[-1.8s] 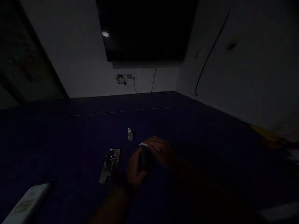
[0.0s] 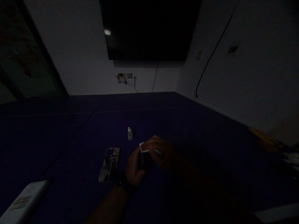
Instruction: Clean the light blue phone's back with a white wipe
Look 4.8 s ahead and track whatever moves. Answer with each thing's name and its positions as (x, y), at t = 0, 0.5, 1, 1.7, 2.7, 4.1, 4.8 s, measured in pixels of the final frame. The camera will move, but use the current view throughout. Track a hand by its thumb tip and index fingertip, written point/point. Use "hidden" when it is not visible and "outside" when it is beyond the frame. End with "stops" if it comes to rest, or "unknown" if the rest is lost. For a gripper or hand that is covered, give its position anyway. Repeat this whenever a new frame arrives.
white wipe: (145, 148) (146, 146) (146, 147) (143, 158) (146, 144) (151, 147) (147, 149)
left hand: (143, 174)/(144, 148) (143, 174)/(145, 147) (144, 175)/(146, 149) (145, 169)/(146, 149) (142, 166)/(145, 146) (143, 172)/(146, 148) (145, 171)/(148, 148)
right hand: (148, 150)/(140, 151) (149, 147)/(140, 148) (150, 155)/(140, 151) (149, 169)/(140, 169) (149, 146)/(142, 144) (150, 143)/(144, 146) (153, 155)/(145, 152)

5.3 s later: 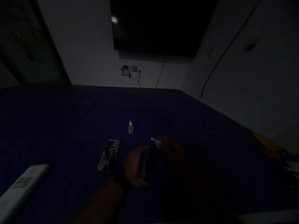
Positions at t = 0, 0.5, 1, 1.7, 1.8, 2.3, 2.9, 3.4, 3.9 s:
light blue phone: (146, 164) (148, 167) (137, 154) (140, 155) (140, 158) (140, 163) stops
white wipe: (157, 143) (161, 145) (160, 145) (158, 143) (157, 142) (145, 144) (149, 144) (149, 140) (146, 147)
left hand: (148, 188)/(149, 147) (152, 195)/(147, 146) (142, 140)/(140, 140) (131, 139)/(144, 140) (132, 141)/(145, 143) (134, 148)/(145, 150) (136, 148)/(145, 151) (135, 146)/(146, 150) (135, 147)/(143, 148)
right hand: (160, 144)/(154, 141) (165, 145)/(158, 144) (162, 142)/(156, 141) (159, 140)/(154, 140) (159, 140)/(153, 140) (147, 150)/(140, 148) (150, 150)/(143, 149) (152, 148)/(145, 146) (148, 155)/(140, 153)

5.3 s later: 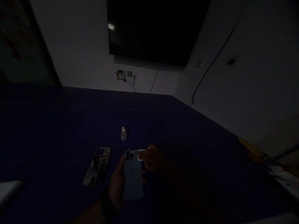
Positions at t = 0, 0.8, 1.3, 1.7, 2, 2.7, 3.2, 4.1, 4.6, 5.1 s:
right hand: (141, 161)/(135, 159) (141, 160)/(134, 158) (140, 161)/(133, 158) (143, 159)/(136, 156) (144, 161)/(138, 160) (141, 164)/(134, 163) (142, 163)/(136, 163) (142, 164)/(134, 161) (141, 154)/(142, 151) (143, 152)/(145, 154)

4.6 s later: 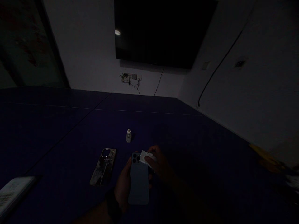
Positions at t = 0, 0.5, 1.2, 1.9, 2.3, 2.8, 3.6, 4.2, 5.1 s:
white wipe: (147, 158) (150, 155) (147, 159) (145, 157) (145, 157) (147, 157) (140, 157) (142, 151) (144, 150)
right hand: (146, 157)/(147, 154) (148, 155)/(150, 157) (145, 160)/(147, 161) (144, 158)/(146, 160) (144, 157)/(147, 159) (144, 155)/(147, 153) (136, 158)/(138, 153) (137, 153)/(140, 151) (139, 153)/(144, 152)

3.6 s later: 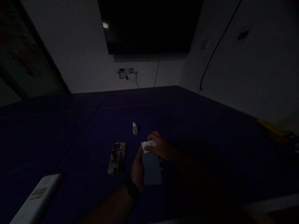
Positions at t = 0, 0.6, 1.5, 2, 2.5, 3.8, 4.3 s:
white wipe: (149, 146) (150, 140) (151, 140) (150, 142) (149, 139) (150, 145) (150, 144)

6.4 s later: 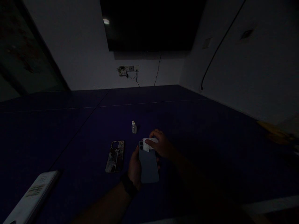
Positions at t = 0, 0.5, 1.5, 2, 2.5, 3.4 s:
right hand: (146, 142)/(150, 141) (151, 136)/(152, 134) (156, 148)/(149, 147) (153, 148)/(145, 146) (151, 152)/(141, 147) (153, 146)/(144, 140)

